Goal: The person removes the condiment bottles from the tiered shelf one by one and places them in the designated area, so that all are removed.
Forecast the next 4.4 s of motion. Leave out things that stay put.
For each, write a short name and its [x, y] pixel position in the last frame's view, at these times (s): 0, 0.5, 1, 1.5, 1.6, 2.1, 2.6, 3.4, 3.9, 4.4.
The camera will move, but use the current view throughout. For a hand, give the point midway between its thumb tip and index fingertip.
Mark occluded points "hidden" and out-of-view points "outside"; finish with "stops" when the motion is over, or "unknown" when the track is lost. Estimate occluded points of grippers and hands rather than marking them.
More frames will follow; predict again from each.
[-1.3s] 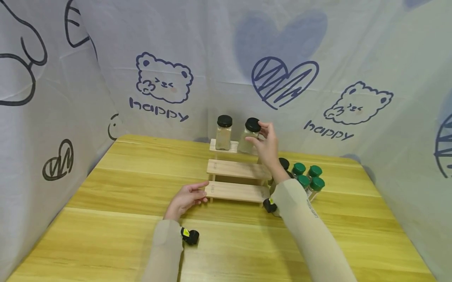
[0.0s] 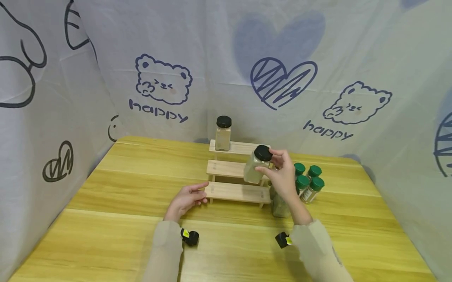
black-lidded glass jar of greenish spice: [258, 165] [261, 177] [269, 192] [280, 204] [283, 205] [296, 216] [310, 215] [306, 204] stops
right hand: [260, 159] [265, 172] [273, 187] [285, 202] [287, 204] [299, 212] [313, 210] [307, 200] [304, 200] [302, 199]

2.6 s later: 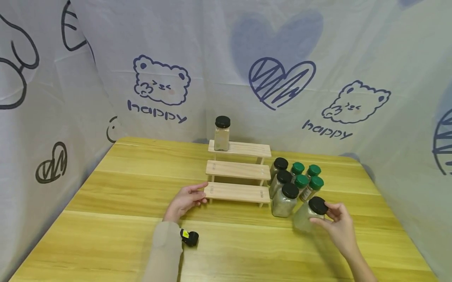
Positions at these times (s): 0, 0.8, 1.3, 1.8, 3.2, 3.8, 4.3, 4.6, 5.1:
black-lidded glass jar of greenish spice: [309, 215] [305, 204] stops
right hand: [312, 210] [306, 200] [304, 200] [302, 199] [313, 198] [294, 199] [275, 195] [265, 190] [248, 178]

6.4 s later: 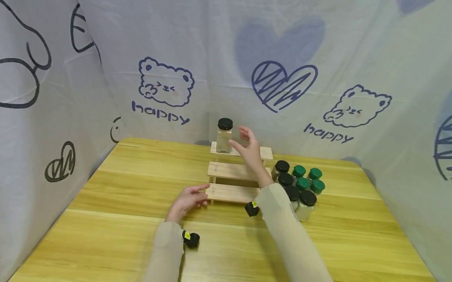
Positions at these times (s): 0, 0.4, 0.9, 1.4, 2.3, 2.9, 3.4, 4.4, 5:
black-lidded glass jar of beige spice: [224, 136] [224, 136] [224, 135] [225, 138] [234, 141] [245, 150] [250, 159] [262, 181] [270, 195]
right hand: [233, 133] [224, 128] [222, 130] [223, 133] [235, 136] [245, 143] [251, 152] [266, 174] [272, 189]

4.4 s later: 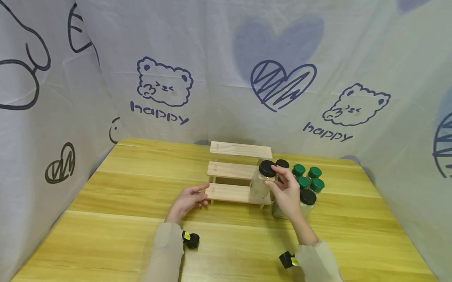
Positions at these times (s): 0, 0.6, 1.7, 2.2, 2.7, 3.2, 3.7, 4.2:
black-lidded glass jar of beige spice: [262, 181] [270, 194] [299, 209] [316, 215] [330, 217] [329, 207] [321, 204] [320, 207]
right hand: [265, 174] [272, 189] [302, 204] [318, 209] [330, 209] [330, 200] [321, 199] [319, 200]

